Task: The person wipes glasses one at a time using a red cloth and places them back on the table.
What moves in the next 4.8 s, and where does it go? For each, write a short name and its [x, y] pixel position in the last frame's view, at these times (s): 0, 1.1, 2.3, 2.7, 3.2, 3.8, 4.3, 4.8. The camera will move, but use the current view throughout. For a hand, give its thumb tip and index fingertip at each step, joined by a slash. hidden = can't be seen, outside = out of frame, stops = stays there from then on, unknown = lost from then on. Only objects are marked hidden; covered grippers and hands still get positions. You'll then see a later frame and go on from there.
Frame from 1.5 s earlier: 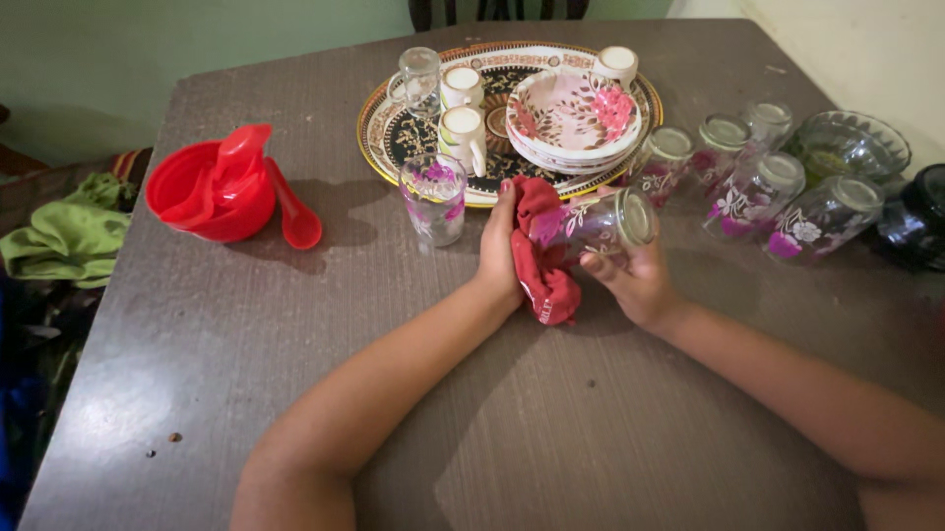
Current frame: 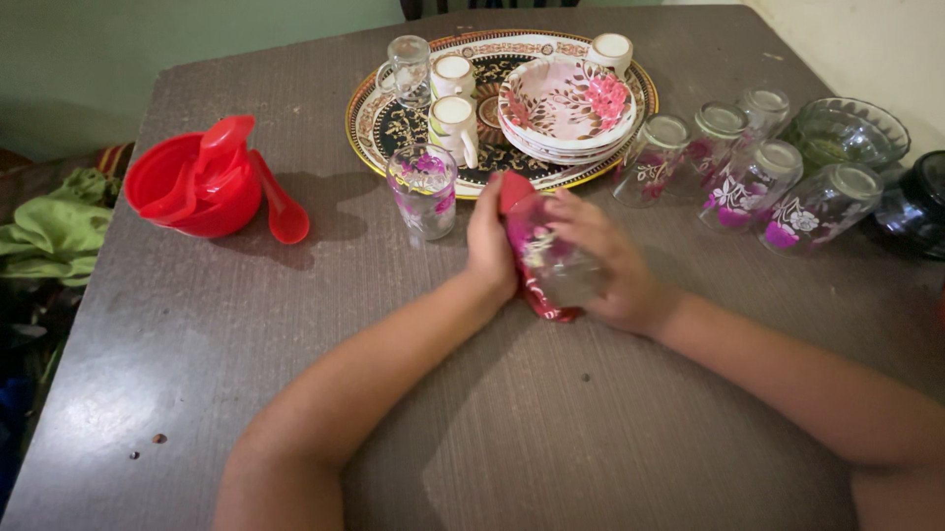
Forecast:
red cloth with white print: [529, 258] [573, 196] [554, 224] [558, 249] [553, 236] [549, 234] stops
drinking glass with purple flowers: [554, 254] [556, 278] [619, 205] [618, 213] [613, 202] [604, 203] [600, 195] [599, 195]
left hand: [491, 182]/[515, 192] [529, 171]/[599, 194] [540, 188]/[576, 181] [565, 215]/[558, 189] [550, 198]/[552, 201] [539, 198]/[572, 186] [532, 193]/[552, 191] [532, 197]/[554, 190]
right hand: [550, 294]/[548, 241] [563, 293]/[554, 302] [600, 235]/[636, 176] [615, 239]/[622, 194] [614, 226]/[617, 191] [590, 231]/[601, 193] [595, 217]/[592, 188] [599, 215]/[606, 175]

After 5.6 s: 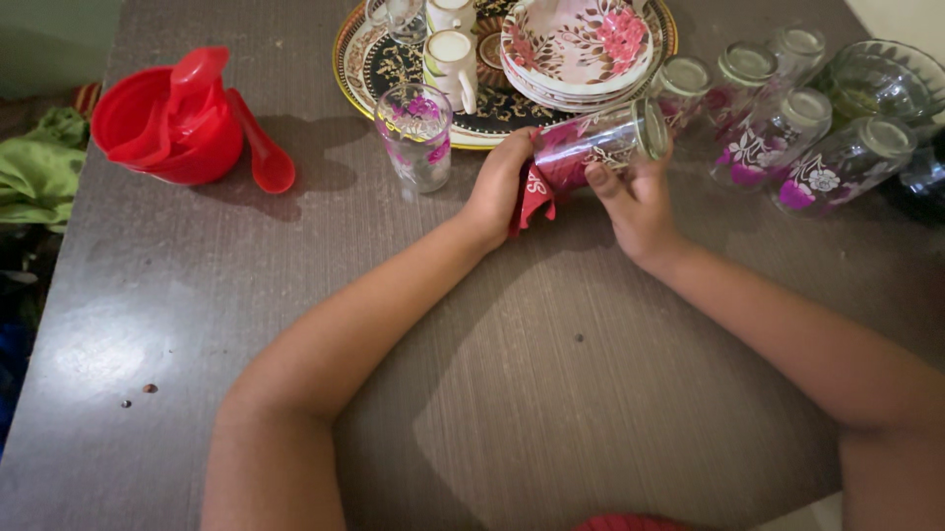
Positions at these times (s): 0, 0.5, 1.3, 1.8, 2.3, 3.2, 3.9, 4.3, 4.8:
red cloth with white print: [542, 184] [542, 182] [536, 198] [529, 204] [543, 194] [546, 180] [575, 157] [559, 152] [539, 165]
drinking glass with purple flowers: [601, 145] [602, 143] [585, 178] [564, 196] [594, 156] [618, 142] [652, 123] [559, 224] [621, 148]
left hand: [528, 135]/[549, 141] [527, 137]/[546, 142] [526, 145]/[553, 144] [524, 135]/[543, 146] [528, 132]/[554, 133] [520, 132]/[550, 134] [553, 145]/[588, 131] [541, 142]/[591, 145] [543, 119]/[568, 129]
right hand: [595, 169]/[614, 118] [594, 168]/[613, 118] [565, 213]/[615, 141] [546, 239]/[567, 171] [579, 198]/[614, 125] [614, 167]/[626, 159] [659, 143]/[684, 101] [549, 258]/[559, 203] [607, 190]/[637, 116]

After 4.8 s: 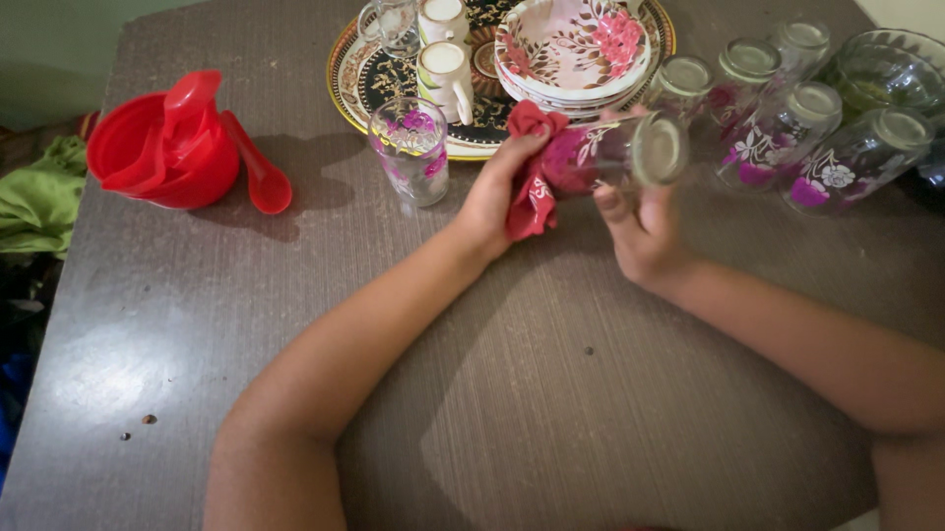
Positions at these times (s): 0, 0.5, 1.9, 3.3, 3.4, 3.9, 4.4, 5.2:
red cloth with white print: [536, 174] [530, 186] [558, 207] [605, 149] [590, 144] [598, 161] [587, 170] [585, 156]
drinking glass with purple flowers: [617, 153] [558, 237] [524, 166] [551, 142] [535, 136] [543, 155] [535, 163] [532, 153]
left hand: [538, 127]/[564, 136] [533, 150]/[570, 157] [528, 144]/[497, 93] [597, 171]/[552, 102] [582, 155]/[531, 97] [589, 169]/[544, 130] [576, 177]/[535, 136] [573, 165]/[538, 128]
right hand: [605, 197]/[632, 120] [555, 255]/[579, 186] [626, 175]/[595, 126] [615, 468]/[568, 395] [595, 375]/[566, 308] [751, 143]/[791, 56] [785, 147]/[839, 64] [679, 498]/[644, 334]

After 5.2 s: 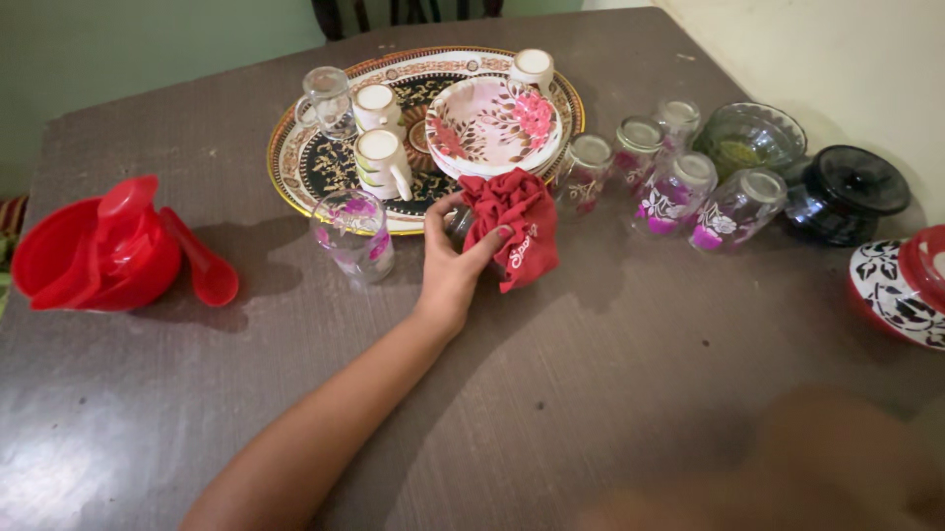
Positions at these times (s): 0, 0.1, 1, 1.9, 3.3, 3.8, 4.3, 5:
red cloth with white print: [511, 224] [510, 223] [456, 215] [498, 225] [506, 236] [450, 279] [464, 295] [463, 276]
drinking glass with purple flowers: [464, 224] [461, 224] [430, 223] [463, 228] [462, 226] hidden hidden hidden
left hand: [501, 234]/[467, 200] [501, 233]/[464, 198] [438, 234]/[420, 201] [483, 237]/[453, 192] [471, 232]/[444, 196] [472, 241]/[473, 208] [452, 239]/[472, 215] [483, 246]/[501, 226]
right hand: outside/[536, 423] [539, 511]/[498, 377] [477, 265]/[463, 214] [494, 252]/[490, 202] [492, 251]/[493, 205] [478, 349]/[450, 311] [491, 355]/[462, 316] [480, 338]/[459, 292]

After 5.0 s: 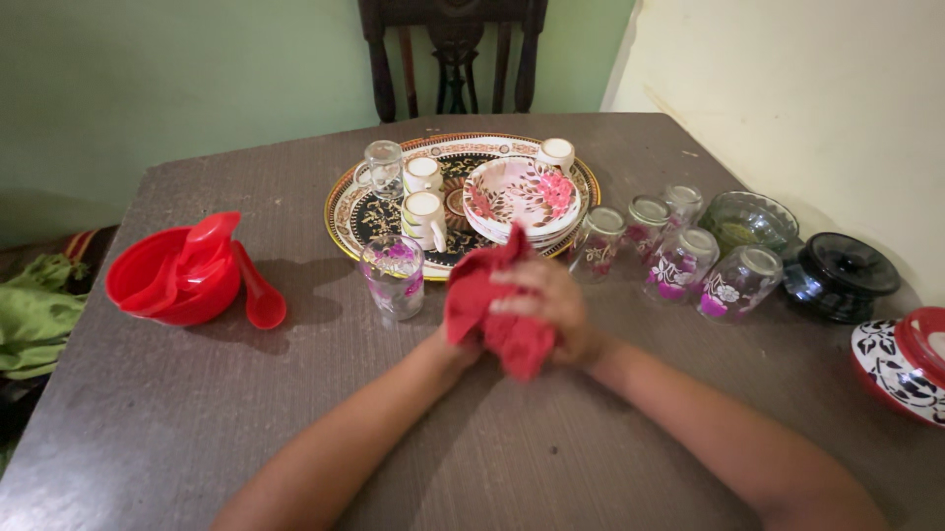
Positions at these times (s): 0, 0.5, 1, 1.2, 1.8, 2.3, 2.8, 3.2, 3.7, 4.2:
red cloth with white print: [496, 305] [489, 338] [493, 303] [490, 320] [484, 320] [496, 299] [517, 279] [522, 278] [500, 313] [513, 292]
drinking glass with purple flowers: hidden [520, 277] [510, 276] [506, 275] [493, 274] [487, 261] [485, 261] [492, 265] stops
left hand: [508, 288]/[525, 271] [496, 271]/[527, 284] [488, 260]/[518, 254] [488, 259]/[524, 263] [466, 243]/[519, 264] [468, 241]/[518, 256] [464, 244]/[491, 238] [469, 244]/[497, 244] [471, 245]/[477, 251] [464, 245]/[472, 247]
right hand: [508, 361]/[492, 319] [498, 401]/[474, 367] [503, 366]/[484, 311] [502, 400]/[473, 354] [492, 372]/[484, 353] [478, 345]/[467, 299] [506, 328]/[491, 272] [500, 340]/[490, 274] [519, 297]/[496, 275] [482, 363]/[486, 275]

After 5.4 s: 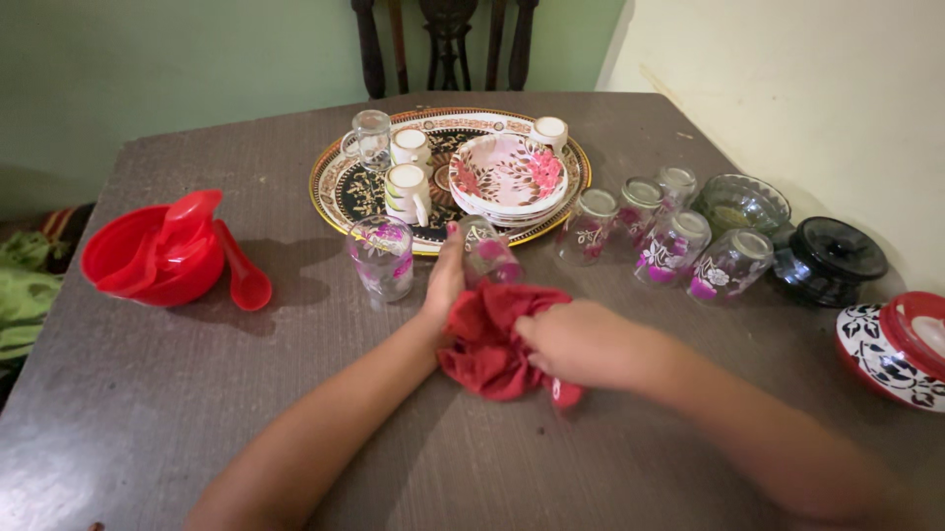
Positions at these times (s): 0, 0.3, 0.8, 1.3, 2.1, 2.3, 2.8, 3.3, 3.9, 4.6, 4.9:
red cloth with white print: [499, 342] [529, 333] [563, 351] [563, 351] [563, 351] [563, 351] [563, 351] [563, 351] [518, 295] [331, 316] [384, 342]
drinking glass with purple flowers: [486, 254] [482, 253] [522, 276] [649, 250] [636, 242] [632, 240] [629, 236] [631, 244] stops
drinking glass with purple flowers: [381, 260] [381, 260] [381, 260] [381, 260] [381, 260] [381, 260] [381, 260] [381, 260] [403, 229] hidden hidden
left hand: [454, 226]/[497, 233] [446, 229]/[479, 228] [492, 249]/[493, 226] [648, 272]/[648, 199] [639, 257]/[637, 214] [635, 256]/[635, 223] [626, 252]/[634, 221] [548, 220]/[542, 165] [428, 261]/[387, 197] [417, 320]/[404, 260] [410, 327]/[405, 274]
right hand: [536, 372]/[542, 352] [562, 363]/[575, 342] [555, 373]/[531, 342] [567, 375]/[537, 347] [572, 372]/[543, 345] [571, 372]/[544, 346] [571, 372]/[542, 345] [571, 373]/[549, 345] [527, 316]/[520, 279] [384, 364]/[382, 294] [407, 381]/[395, 330]

